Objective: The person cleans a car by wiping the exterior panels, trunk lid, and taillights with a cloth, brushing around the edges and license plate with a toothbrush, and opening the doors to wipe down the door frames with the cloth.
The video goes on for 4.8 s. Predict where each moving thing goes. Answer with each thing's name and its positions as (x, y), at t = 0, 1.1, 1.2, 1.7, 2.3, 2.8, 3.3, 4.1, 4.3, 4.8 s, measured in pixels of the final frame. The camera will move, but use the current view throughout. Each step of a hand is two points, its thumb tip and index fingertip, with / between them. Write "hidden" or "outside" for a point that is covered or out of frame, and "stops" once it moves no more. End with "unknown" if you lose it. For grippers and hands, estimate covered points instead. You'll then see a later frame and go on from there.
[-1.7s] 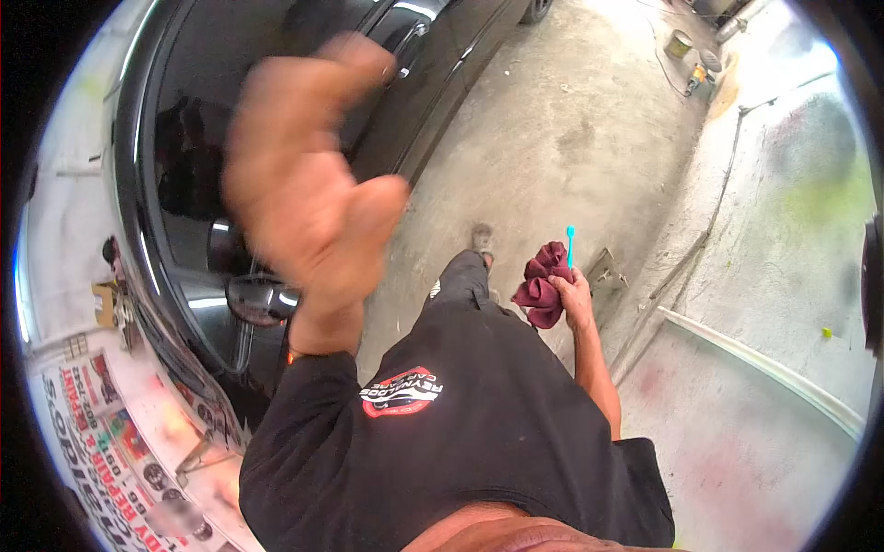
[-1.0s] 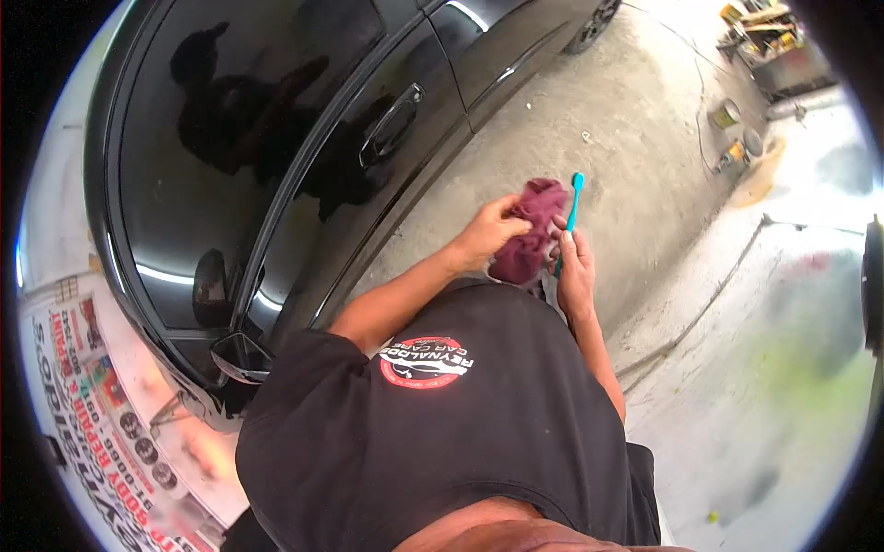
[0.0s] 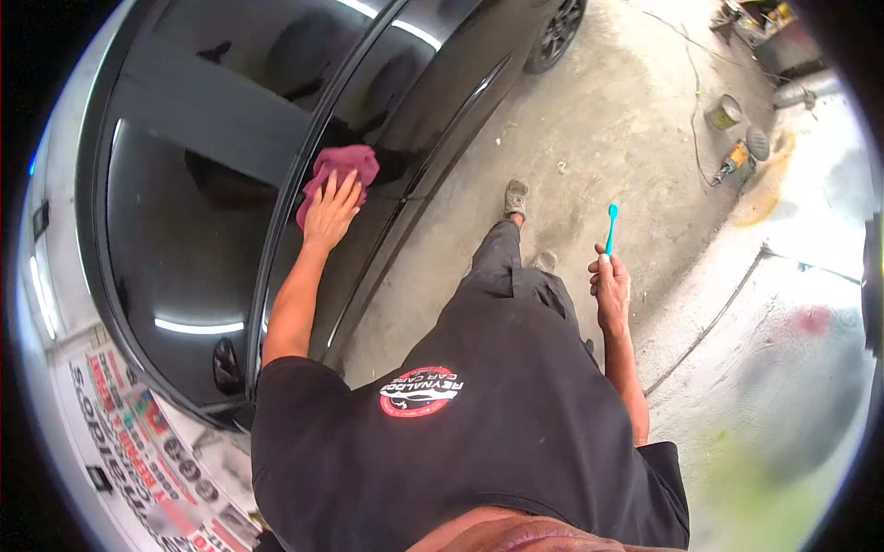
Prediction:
maroon cloth: (338, 175) (497, 34) (488, 49) outside outside outside outside hidden hidden outside
turquoise toothbrush: (610, 235) (644, 91) (643, 84) (682, 45) (704, 9) outside outside hidden hidden hidden
left hand: (355, 209)/(358, 182) (497, 58)/(495, 52) (489, 74)/(486, 69) outside outside outside outside unknown
right hand: (603, 256)/(596, 248) (633, 98)/(628, 101) (634, 90)/(628, 93) (677, 50)/(671, 53) (703, 12)/(697, 15) outside outside unknown

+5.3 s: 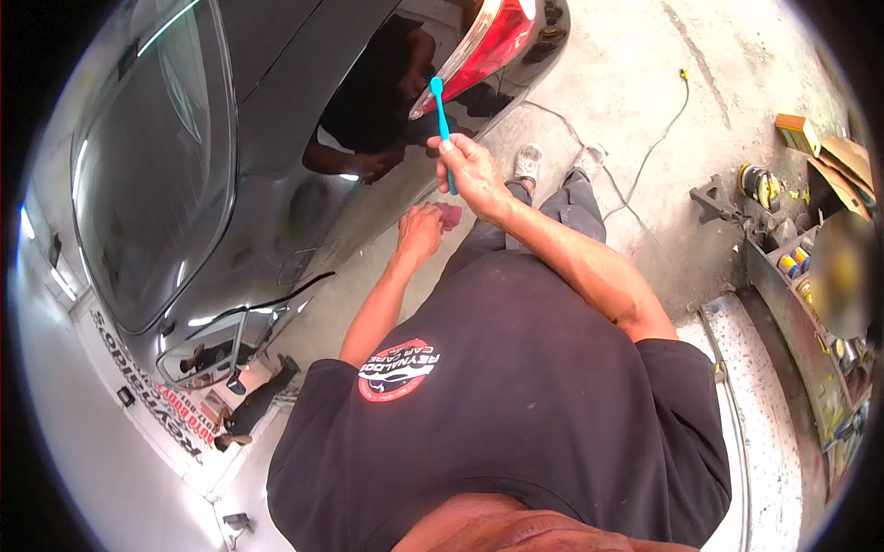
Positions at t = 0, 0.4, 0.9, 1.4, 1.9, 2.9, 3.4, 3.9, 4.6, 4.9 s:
maroon cloth: (445, 215) (439, 227) (446, 208) (411, 80) (224, 113) (206, 224) outside outside hidden outside
turquoise toothbrush: (443, 124) (434, 144) (491, 98) (643, 176) (668, 134) (670, 128) (677, 112) (709, 125) outside outside
left hand: (439, 225)/(440, 219) (431, 235)/(432, 229) (438, 220)/(440, 209) (423, 125)/(439, 88) (274, 103)/(237, 100) (236, 200)/(209, 209) outside outside unknown
right hand: (441, 143)/(428, 146) (446, 164)/(445, 161) (514, 110)/(510, 97) (646, 195)/(645, 193) (668, 156)/(661, 154) (674, 146)/(669, 151) (682, 134)/(675, 134) (711, 145)/(702, 144) (722, 0)/(714, 0) outside

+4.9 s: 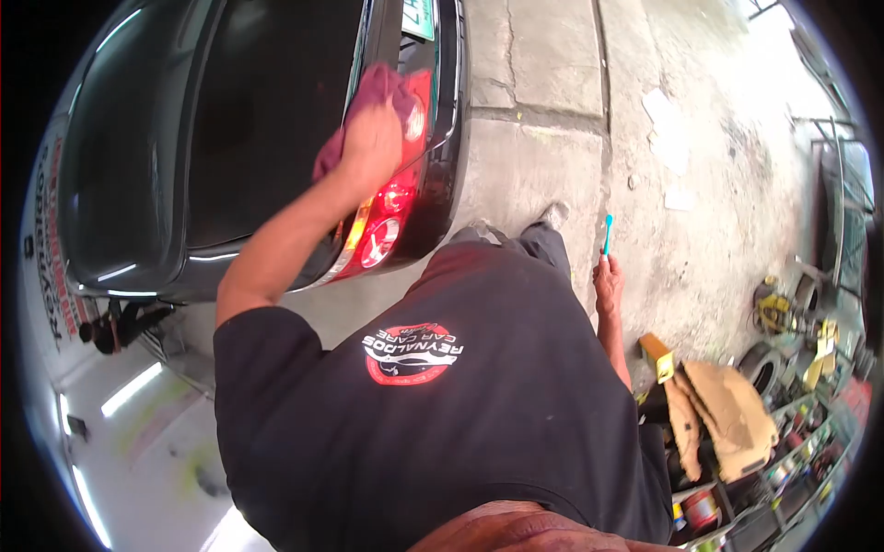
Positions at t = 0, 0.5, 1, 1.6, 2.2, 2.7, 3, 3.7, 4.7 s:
maroon cloth: (373, 105) (386, 51) outside (501, 40) (535, 95) outside outside outside outside
turquoise toothbrush: (608, 237) (663, 186) (629, 104) outside outside outside outside outside outside
left hand: (390, 136)/(387, 110) (405, 72)/(400, 51) outside (500, 36)/(490, 44) (527, 89)/(527, 104) outside outside outside outside
right hand: (603, 256)/(597, 253) (663, 204)/(656, 205) (635, 120)/(628, 124) outside outside outside outside outside outside

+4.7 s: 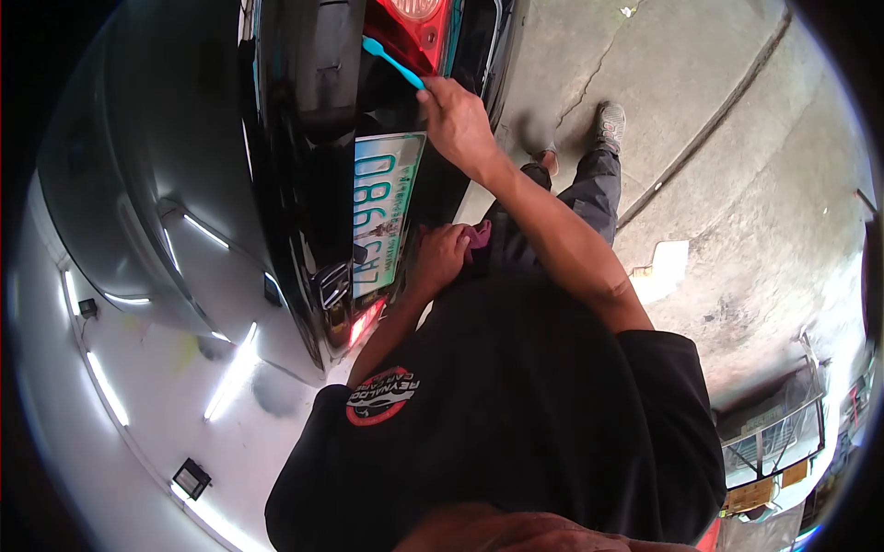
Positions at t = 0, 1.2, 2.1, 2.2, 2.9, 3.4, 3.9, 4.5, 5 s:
maroon cloth: (477, 236) (488, 229) (409, 56) (401, 30) (453, 101) (461, 175) (453, 175) (456, 177) (421, 52)
turquoise toothbrush: (399, 68) (398, 64) (583, 111) (590, 110) (524, 89) (435, 93) (413, 75) (405, 67) (631, 110)
left hand: (466, 237)/(466, 229) (478, 229)/(476, 222) (430, 95)/(404, 53) (425, 71)/(389, 34) (468, 132)/(472, 107) (504, 195)/(510, 183) (495, 195)/(500, 182) (490, 197)/(499, 174) (440, 100)/(445, 59)
right hand: (418, 93)/(422, 84) (421, 91)/(424, 84) (595, 138)/(594, 131) (603, 139)/(603, 132) (552, 115)/(549, 107) (456, 112)/(455, 106) (436, 99)/(438, 94) (426, 91)/(426, 86) (641, 138)/(638, 135)

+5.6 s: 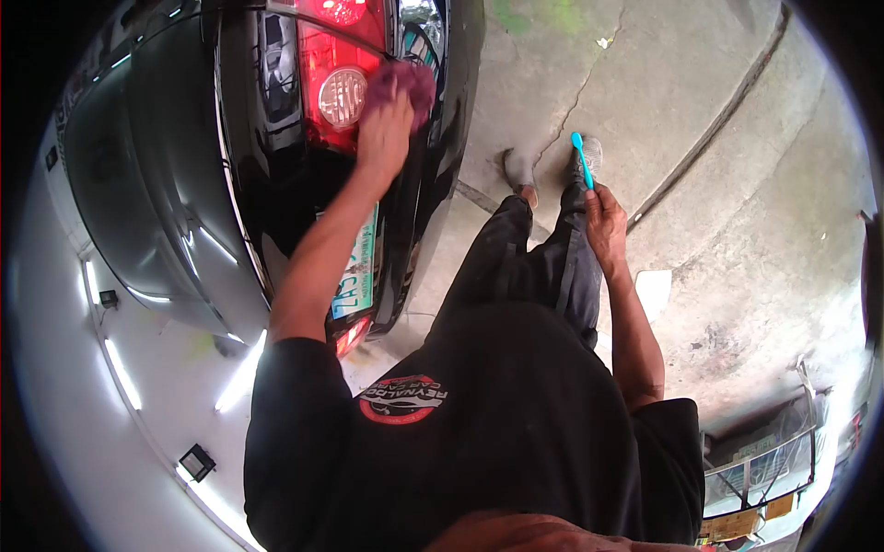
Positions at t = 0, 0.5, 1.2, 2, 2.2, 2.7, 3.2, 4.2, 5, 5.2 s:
maroon cloth: (401, 90) (423, 198) (475, 175) (523, 60) (556, 40) outside outside outside outside outside
turquoise toothbrush: (583, 163) (599, 156) (592, 90) (672, 13) outside outside outside hidden outside outside
left hand: (401, 123)/(404, 99) (431, 220)/(433, 213) (465, 190)/(472, 172) (518, 70)/(505, 62) (548, 55)/(536, 40) (541, 7)/outside outside outside outside outside
right hand: (589, 191)/(590, 187) (607, 185)/(606, 183) (610, 125)/(607, 105) (690, 42)/(684, 31) (738, 11)/(728, 5) outside unknown

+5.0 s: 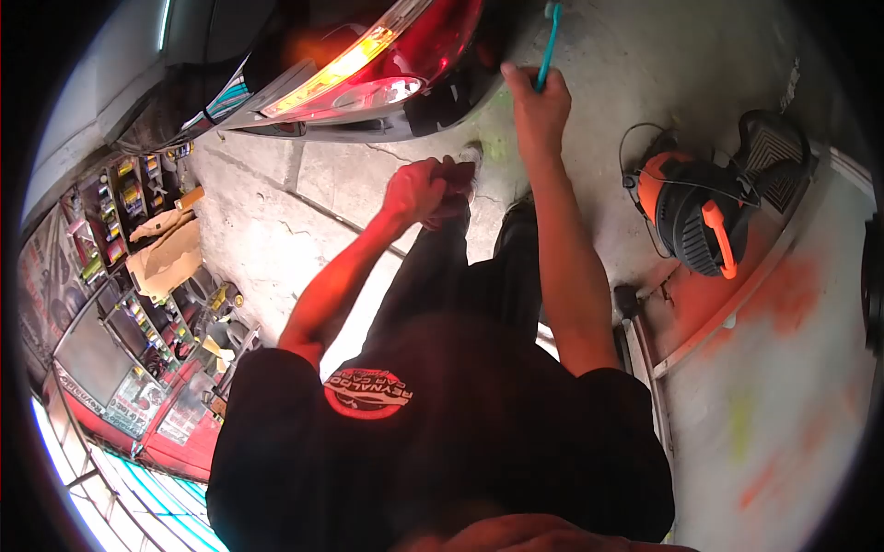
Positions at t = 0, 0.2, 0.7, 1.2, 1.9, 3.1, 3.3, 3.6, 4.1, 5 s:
maroon cloth: (453, 188) (472, 156) (470, 124) (483, 117) (492, 109) (538, 116) (507, 98) (520, 204) (425, 241) hidden
turquoise toothbrush: (548, 50) (521, 28) (516, 29) (520, 31) (538, 41) (589, 161) (577, 178) (592, 164) (434, 189) (428, 204)
left hand: (440, 181)/(438, 176) (464, 148)/(457, 154) (460, 92)/(460, 101) (463, 64)/(462, 71) (468, 57)/(481, 76) (534, 128)/(532, 110) (503, 133)/(514, 118) (527, 199)/(516, 189) (428, 206)/(448, 205) (428, 219)/(425, 213)
right hand: (507, 66)/(520, 81) (475, 39)/(492, 51) (473, 39)/(490, 47) (475, 38)/(491, 48) (494, 45)/(509, 59) (564, 168)/(566, 182) (553, 191)/(560, 203) (576, 184)/(566, 196) (439, 212)/(447, 217) (625, 58)/(655, 66)

